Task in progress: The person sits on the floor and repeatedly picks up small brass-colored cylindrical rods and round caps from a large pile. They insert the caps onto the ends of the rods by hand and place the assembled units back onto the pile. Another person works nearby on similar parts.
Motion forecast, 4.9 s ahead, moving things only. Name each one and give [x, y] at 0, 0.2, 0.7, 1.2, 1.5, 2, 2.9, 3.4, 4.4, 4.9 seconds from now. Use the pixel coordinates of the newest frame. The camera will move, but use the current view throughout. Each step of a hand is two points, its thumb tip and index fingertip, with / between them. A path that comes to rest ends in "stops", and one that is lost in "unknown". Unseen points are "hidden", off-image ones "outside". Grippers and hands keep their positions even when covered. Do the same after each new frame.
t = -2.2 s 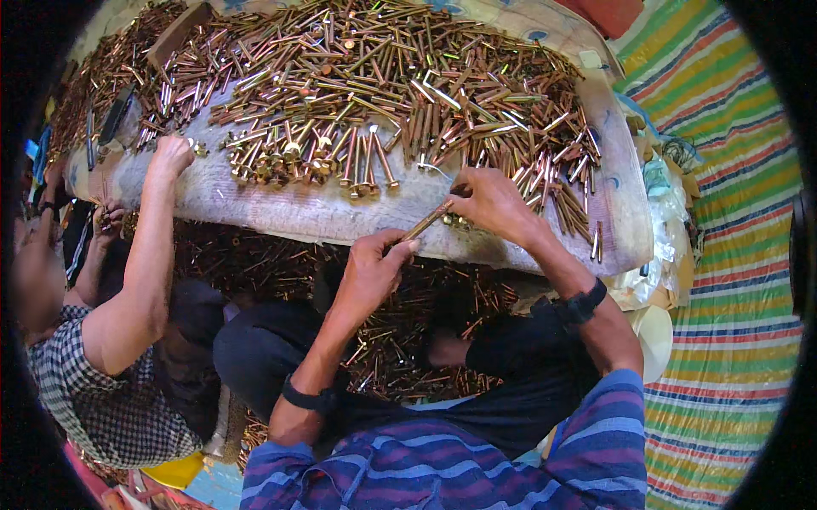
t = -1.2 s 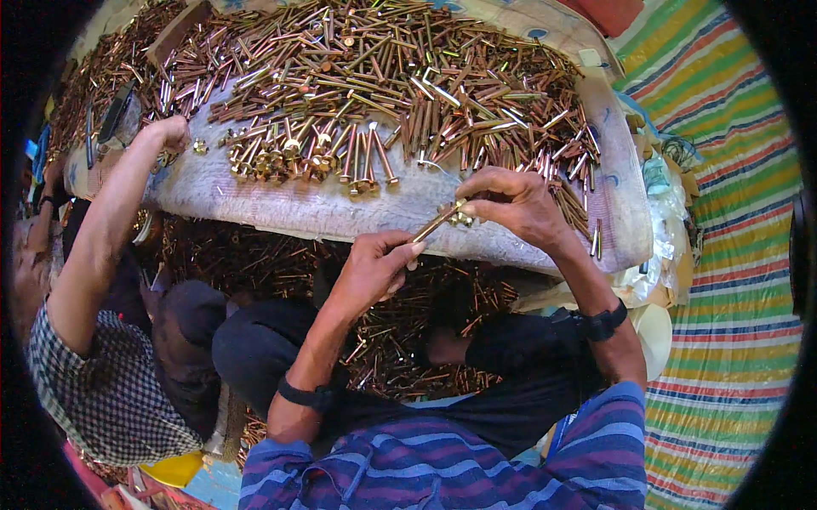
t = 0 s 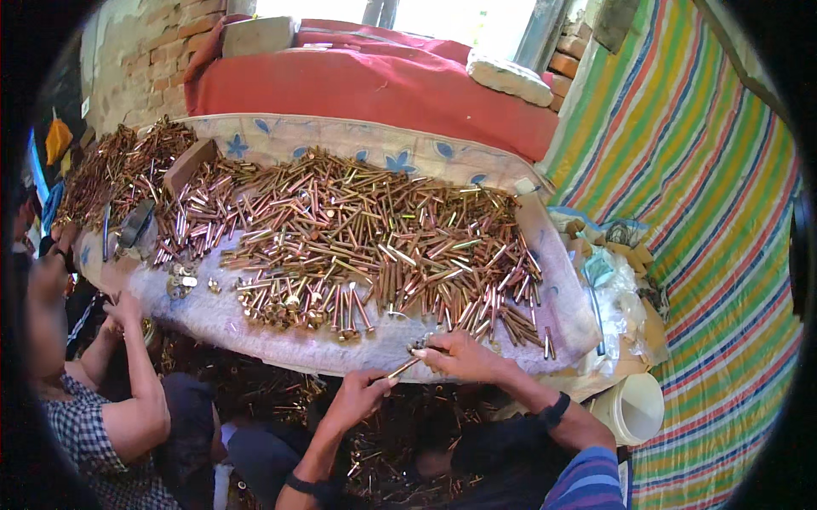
brass bolt with sleeve: [403, 367] [404, 370] [405, 367] [408, 374] [401, 398] hidden hidden hidden hidden hidden
left hand: [394, 382]/[392, 391] [395, 379]/[390, 392] [397, 379]/[394, 384] [403, 390]/[395, 383] [400, 400]/[384, 385] [381, 392]/[365, 389] [369, 384]/[353, 379] [350, 350]/[330, 329] [351, 352]/[333, 330] [350, 356]/[335, 335]
right hand: [420, 355]/[438, 365] [422, 354]/[437, 370] [424, 348]/[439, 368] [422, 351]/[448, 377] [409, 366]/[432, 382] [372, 311]/[378, 299] [337, 320]/[371, 313] [346, 309]/[377, 307] [361, 305]/[379, 311] [360, 292]/[364, 303]

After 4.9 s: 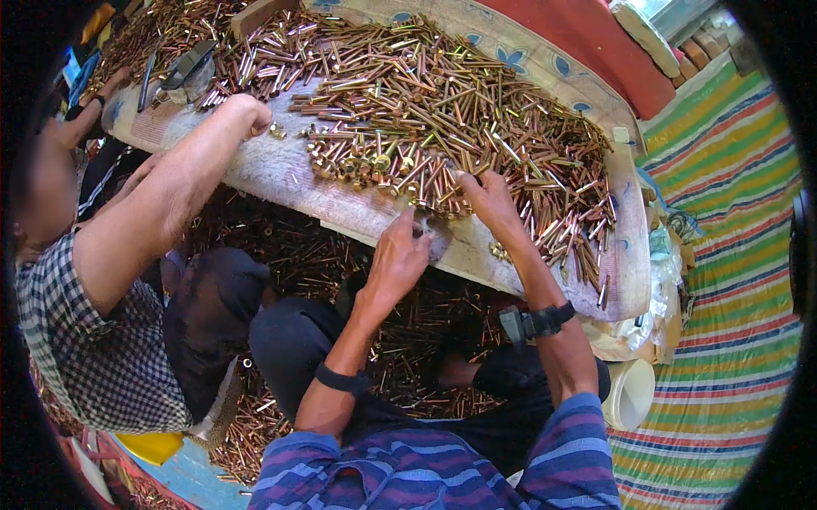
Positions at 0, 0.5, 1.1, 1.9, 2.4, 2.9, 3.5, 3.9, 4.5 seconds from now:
brass bolt: hidden [450, 230] [461, 242] [470, 239] [476, 240] [457, 238] [462, 249] stops
brass sleeve tube: hidden hidden hidden hidden hidden hidden [532, 183] [538, 183] [504, 221]
left hand: [426, 238]/[412, 210] [454, 253]/[458, 230] [455, 278]/[461, 268] [465, 272]/[468, 280] [468, 271]/[469, 272] [459, 261]/[457, 260] [455, 268]/[454, 265] [454, 268]/[453, 268] [456, 273]/[456, 273]
right hand: [460, 171]/[455, 184] [446, 212]/[442, 220] [447, 255]/[445, 252] [464, 249]/[460, 243] [472, 239]/[468, 234] [552, 189]/[546, 192] [543, 180]/[540, 192] [556, 182]/[549, 188] [525, 207]/[516, 207]

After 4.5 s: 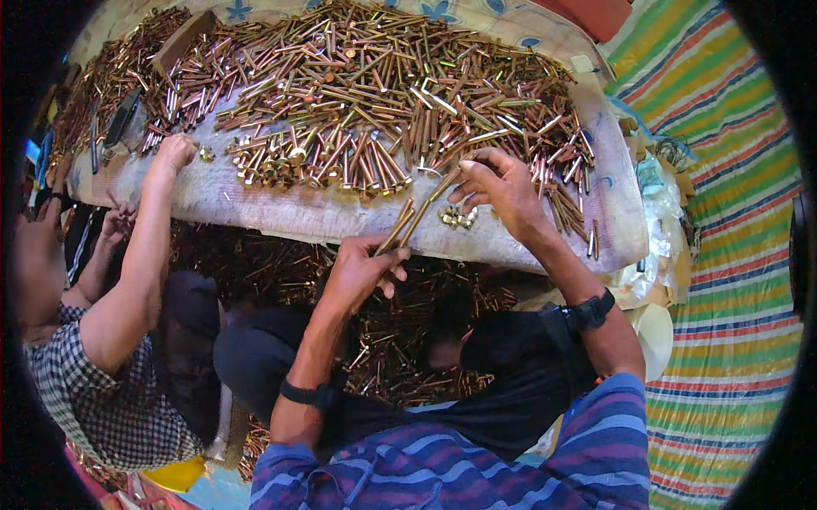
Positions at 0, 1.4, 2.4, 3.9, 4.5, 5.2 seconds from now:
brass bolt: [398, 231] [383, 223] [387, 226] [394, 234] [403, 239] [404, 242]
brass bolt: [394, 226] [378, 221] [383, 222] [389, 229] [397, 235] [399, 237]
brass sleeve tube: [446, 184] [415, 214] [419, 218] [419, 228] [424, 236] [420, 239]
small brass cap: hidden [448, 208] [441, 198] [441, 214] [442, 225] [439, 230]
left hand: [405, 253]/[408, 252] [395, 244]/[396, 236] [395, 246]/[399, 236] [395, 251]/[400, 249] [400, 257]/[403, 255] [400, 259]/[405, 257]
right hand: [465, 163]/[458, 165] [445, 217]/[454, 211] [449, 203]/[443, 195] [447, 212]/[445, 209] [440, 224]/[458, 231] [437, 223]/[459, 242]

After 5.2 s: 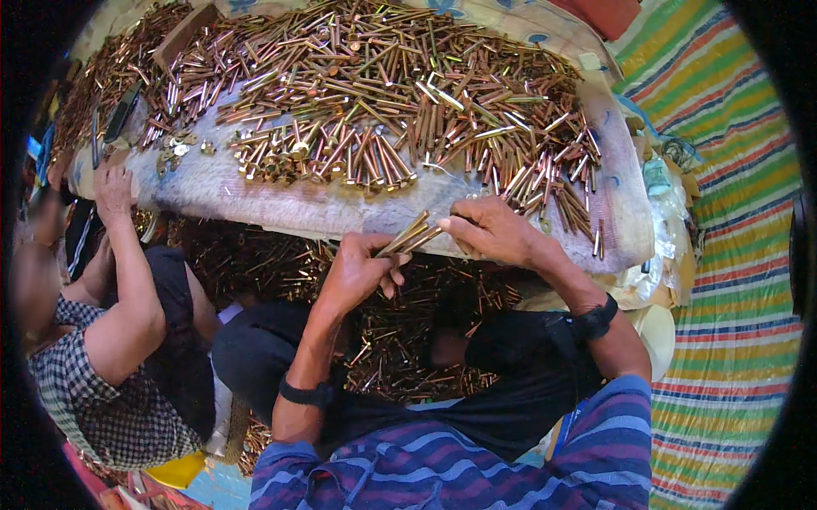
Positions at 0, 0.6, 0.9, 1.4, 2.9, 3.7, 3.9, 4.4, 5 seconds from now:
brass bolt: [419, 240] [440, 258] hidden hidden hidden hidden hidden hidden hidden
brass bolt: [408, 238] [391, 219] [413, 233] [425, 230] [408, 213] [410, 219] [412, 220] [413, 224] [403, 217]
brass bolt: [403, 233] [387, 216] [409, 228] [399, 224] [379, 214] [383, 218] [385, 220] [389, 221] [382, 214]
brass sleeve tube: [425, 236] [445, 253] hidden hidden hidden hidden hidden hidden hidden
brass sleeve tube: hidden hidden hidden hidden [449, 184] [456, 189] [458, 190] [455, 198] [414, 207]
left hand: [404, 256]/[409, 254] [397, 245]/[406, 233] [419, 261]/[424, 260] [417, 251]/[419, 258] [398, 237]/[399, 238] [393, 242]/[393, 250] [395, 243]/[394, 253] [399, 243]/[398, 253] [396, 236]/[396, 240]
right hand: [442, 220]/[464, 239] [452, 231]/[483, 261] [435, 222]/[423, 215] [433, 210]/[436, 218] [477, 179]/[473, 174] [484, 183]/[480, 180] [485, 184]/[481, 181] [480, 191]/[479, 188] [456, 204]/[466, 201]

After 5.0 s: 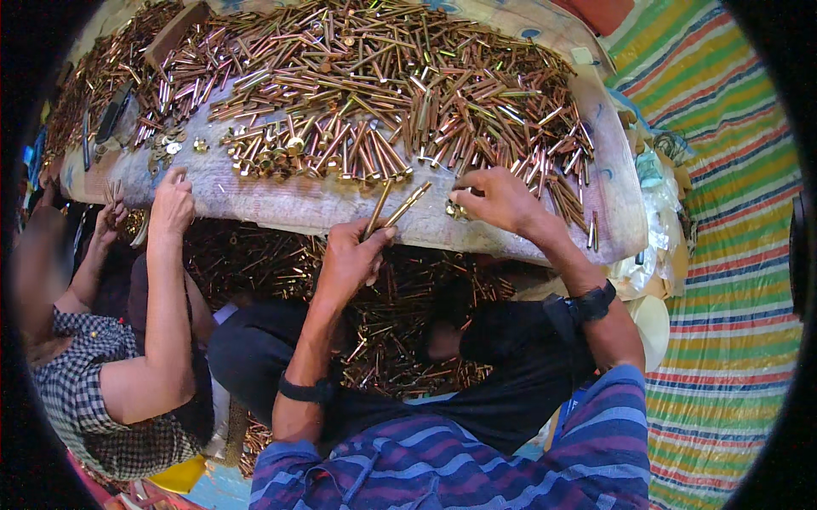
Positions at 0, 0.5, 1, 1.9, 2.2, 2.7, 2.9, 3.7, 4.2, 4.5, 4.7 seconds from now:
brass bolt: [400, 212] [401, 213] [401, 212] [413, 222] [412, 225] stops
brass bolt: [378, 209] [379, 212] [378, 211] [391, 218] [391, 220] stops
brass sleeve tube: [410, 201] [411, 203] [412, 201] [422, 215] [420, 218] stops
small brass cap: hidden [459, 194] [443, 183] [443, 201] [442, 206] [447, 204] [444, 210] [444, 214] hidden hidden hidden
left hand: [392, 231]/[392, 235] [393, 231]/[392, 237] [394, 231]/[394, 236] [395, 240]/[393, 251] [396, 241]/[396, 252] [400, 249]/[396, 260] stops
right hand: [452, 197]/[462, 194] [453, 200]/[463, 196] [449, 188]/[446, 186] [448, 210]/[448, 195] [449, 213]/[451, 199] [455, 214]/[451, 202] [452, 214]/[456, 210] [446, 205]/[456, 216] [442, 210]/[459, 222] [435, 205]/[456, 224] [433, 204]/[459, 228]

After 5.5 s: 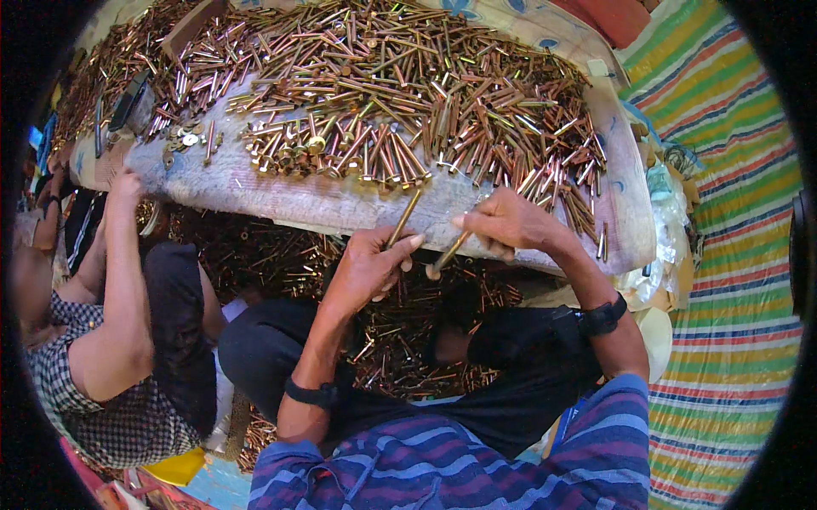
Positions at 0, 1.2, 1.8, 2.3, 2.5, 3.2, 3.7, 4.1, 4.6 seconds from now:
brass bolt: [405, 218] [418, 214] [411, 210] [417, 213] [418, 218] [424, 220] [426, 226] [435, 235] [417, 220]
brass sleeve tube: hidden hidden [486, 149] [461, 177] [459, 181] [465, 187] [465, 200] [443, 228] [425, 213]
left hand: [418, 239]/[417, 255] [411, 237]/[414, 252] [404, 234]/[407, 247] [407, 237]/[403, 253] [407, 239]/[405, 252] [410, 243]/[406, 259] [416, 248]/[410, 264] [432, 251]/[430, 259] [411, 240]/[410, 251]
right hand: [457, 222]/[490, 247] [488, 134]/[501, 131] [507, 139]/[505, 144] [489, 159]/[486, 165] [489, 163]/[488, 171] [496, 172]/[491, 175] [498, 185]/[492, 181] [452, 214]/[466, 231] [468, 214]/[472, 205]

